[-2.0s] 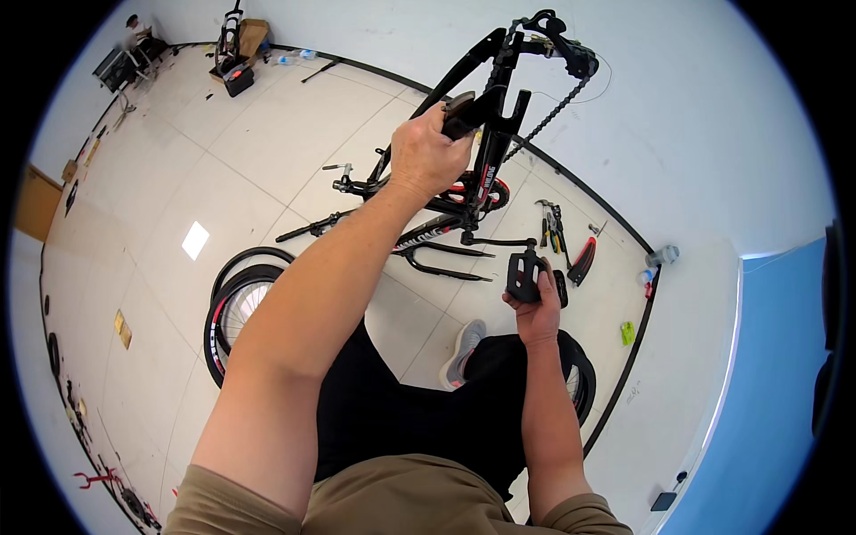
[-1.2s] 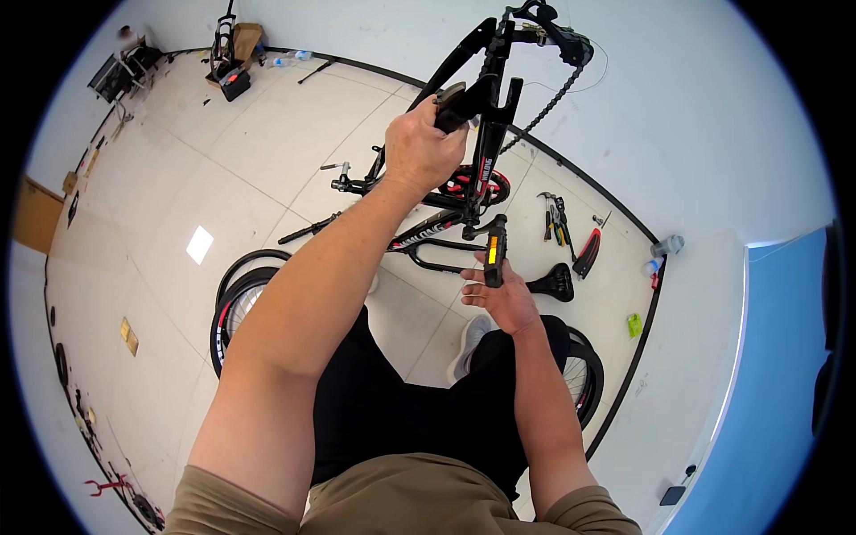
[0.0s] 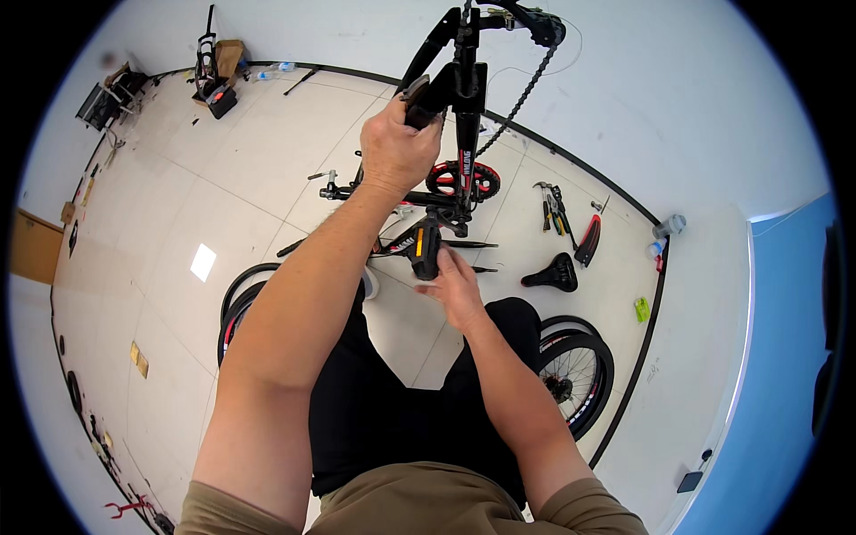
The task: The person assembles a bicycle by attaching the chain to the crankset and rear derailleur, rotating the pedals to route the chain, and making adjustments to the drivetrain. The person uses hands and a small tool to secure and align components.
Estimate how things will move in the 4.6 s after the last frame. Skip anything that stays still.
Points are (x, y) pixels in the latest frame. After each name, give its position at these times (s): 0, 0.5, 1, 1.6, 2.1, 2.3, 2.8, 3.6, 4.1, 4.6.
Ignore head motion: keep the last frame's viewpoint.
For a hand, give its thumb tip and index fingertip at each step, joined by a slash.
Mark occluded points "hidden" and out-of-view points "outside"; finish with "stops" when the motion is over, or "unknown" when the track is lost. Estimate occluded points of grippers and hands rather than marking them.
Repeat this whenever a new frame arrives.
black pedal with crank arm: (425, 249) (422, 253) (402, 263) (389, 262) (381, 255) (383, 262) (385, 269) (425, 280) (468, 280) (502, 273)
left hand: (438, 115)/(426, 101) (448, 119)/(436, 110) (452, 117)/(433, 117) (442, 122)/(433, 104) (427, 114)/(413, 113) (425, 116)/(409, 121) (435, 119)/(424, 108) (425, 117)/(411, 121) (427, 118)/(416, 116) (443, 118)/(434, 106)
right hand: (445, 249)/(429, 247) (407, 278)/(425, 241) (395, 291)/(396, 255) (394, 299)/(384, 270) (373, 291)/(367, 272) (372, 292)/(369, 277) (373, 294)/(376, 286) (405, 300)/(413, 296) (453, 291)/(455, 294) (492, 281)/(494, 290)

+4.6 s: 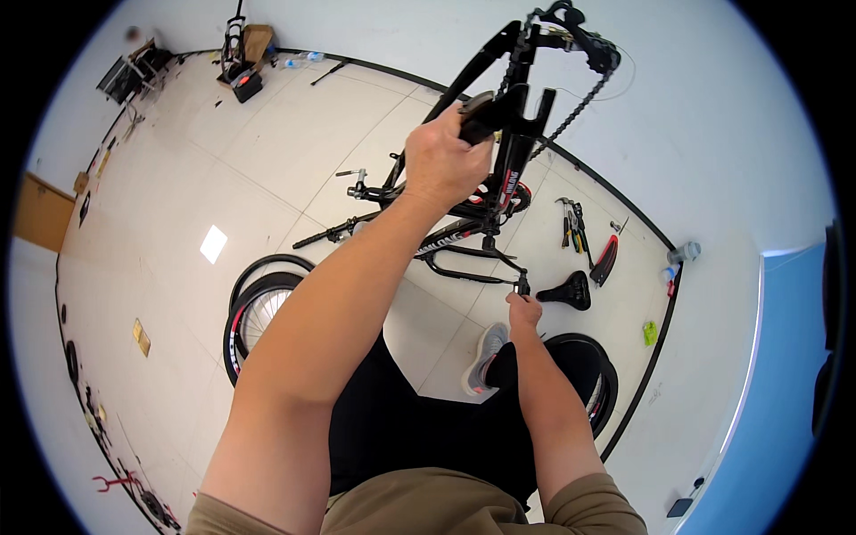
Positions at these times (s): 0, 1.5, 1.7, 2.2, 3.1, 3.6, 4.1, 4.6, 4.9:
black pedal with crank arm: (522, 288) (557, 291) (554, 291) (554, 286) (485, 269) (450, 261) (434, 265) (428, 265) (427, 268)
right hand: (511, 294)/(512, 303) (557, 292)/(556, 289) (564, 293)/(556, 289) (565, 291)/(557, 284) (494, 273)/(483, 263) (457, 273)/(453, 275) (430, 273)/(430, 275) (412, 275)/(413, 277) (411, 275)/(410, 280)

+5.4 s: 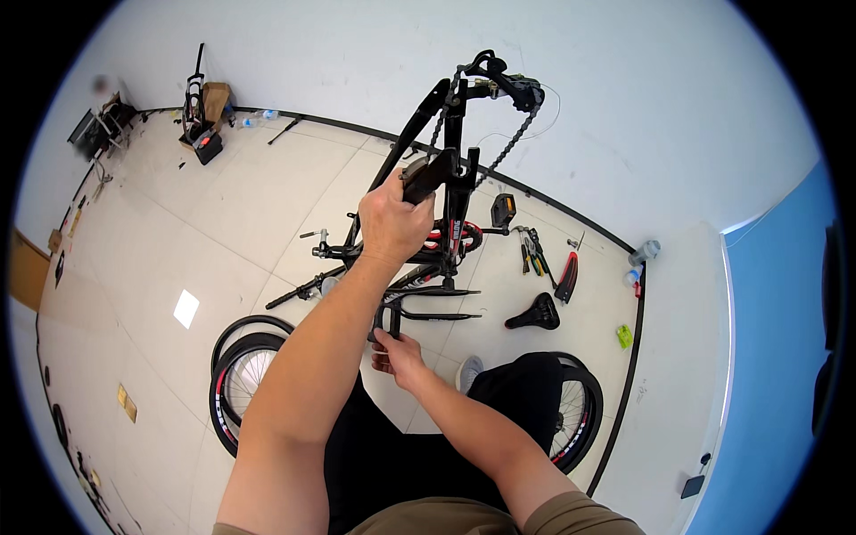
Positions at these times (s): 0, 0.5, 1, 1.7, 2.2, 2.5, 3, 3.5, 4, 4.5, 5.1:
black pedal with crank arm: (388, 318) (386, 324) (408, 332) (423, 328) stops
left hand: (428, 190)/(420, 174) (425, 193)/(416, 177) (412, 191)/(402, 182) (419, 194)/(409, 178) (418, 195)/(409, 180) (417, 194)/(408, 180) (417, 194)/(406, 176) stops
right hand: (377, 331)/(379, 340) (383, 336)/(386, 344) (407, 345)/(411, 348) (521, 124)/(529, 125) (528, 122)/(530, 127) (524, 123)/(527, 126) (516, 128)/(521, 129) (519, 154)/(525, 148) (537, 115)/(538, 116) (523, 121)/(525, 120) (511, 149)/(513, 148)

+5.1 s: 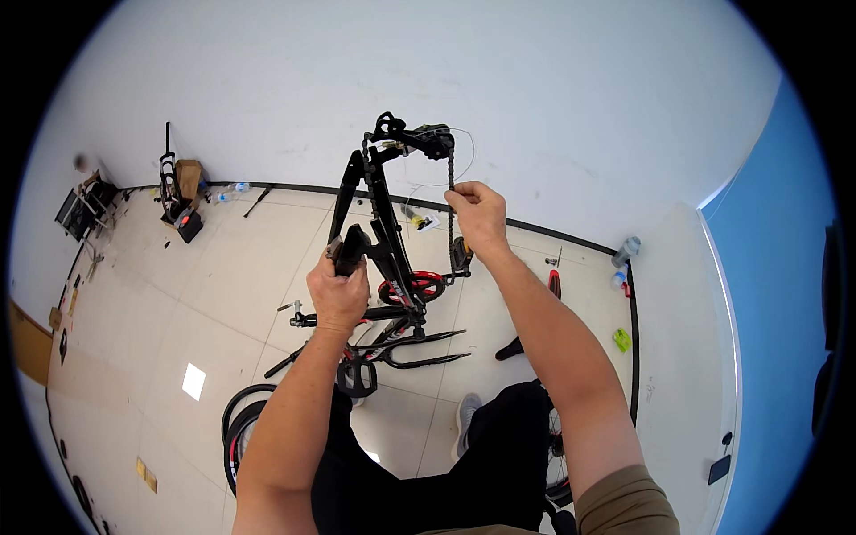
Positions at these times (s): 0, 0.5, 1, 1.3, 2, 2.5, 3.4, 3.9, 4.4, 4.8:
black bicycle frame: (393, 274) (390, 283) (389, 281) (377, 304) (387, 301) stops
black pedal with crank arm: (357, 377) (361, 371) (365, 371) (377, 376) (388, 364) stops
bicycle chain: (451, 203) (446, 213) (442, 212) (416, 227) (432, 225) (437, 238) (442, 241) (442, 242) (435, 247) (435, 250)
left hand: (361, 259)/(347, 245) (357, 247)/(344, 245) (343, 253)/(339, 257) (322, 277)/(323, 275) (331, 263)/(330, 291) (337, 265)/(337, 277) (334, 265)/(334, 268) (334, 267)/(332, 264) stops
right hand: (449, 194)/(454, 191) (461, 286)/(458, 287) (435, 347)/(432, 344) (443, 289)/(446, 279) (452, 269)/(453, 265) (447, 279)/(445, 277) (449, 276)/(446, 274) (447, 278)/(446, 278) (448, 289)/(446, 284) (448, 294)/(447, 292)

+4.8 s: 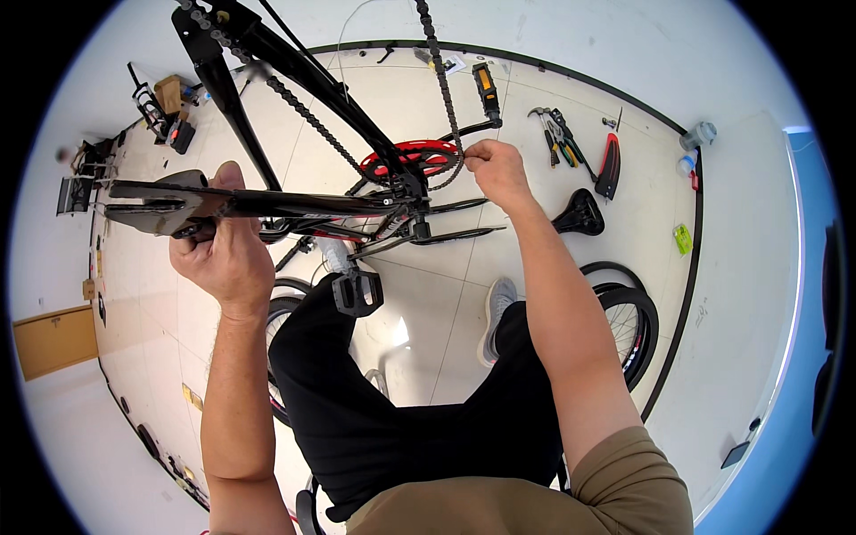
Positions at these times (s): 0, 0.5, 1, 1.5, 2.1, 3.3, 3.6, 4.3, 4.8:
black bicycle frame: (332, 205) (329, 203) (326, 203) (320, 199) (322, 196) (320, 195) stops
bicycle chain: (447, 100) (450, 101) (453, 107) (464, 114) (468, 117) (467, 114) (466, 116) (468, 116) (468, 109)
left hand: (232, 177)/(232, 170) (230, 178)/(230, 175) (231, 179)/(227, 172) (223, 177)/(226, 164) (220, 175)/(220, 157) (217, 172)/(217, 151) (221, 174)/(218, 152) (222, 177)/(222, 154) (214, 180)/(216, 160)

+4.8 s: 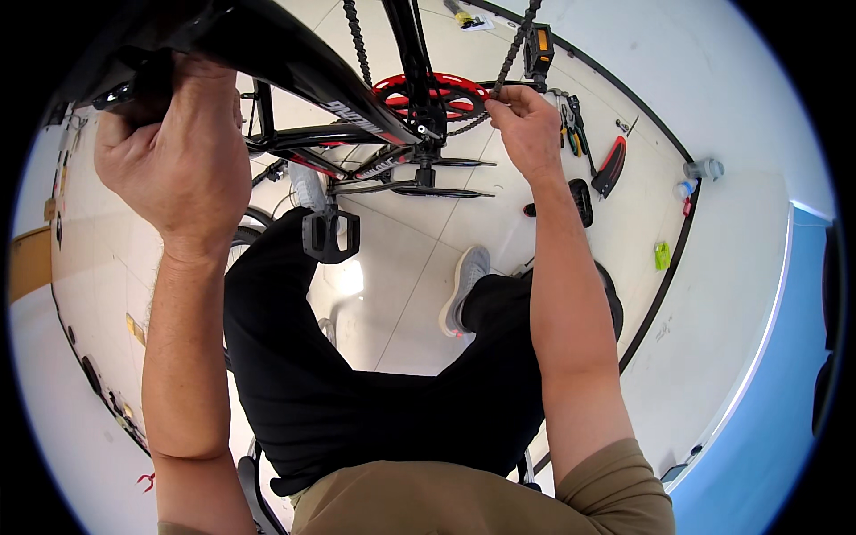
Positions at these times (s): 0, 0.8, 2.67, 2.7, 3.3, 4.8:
bicycle chain: (508, 64) (527, 75) (509, 69) (509, 69) (526, 77) (507, 68)
right hand: (492, 105)/(495, 96) (514, 99)/(512, 95) (505, 104)/(500, 95) (504, 104)/(500, 95) (511, 102)/(509, 95) (510, 102)/(508, 95)

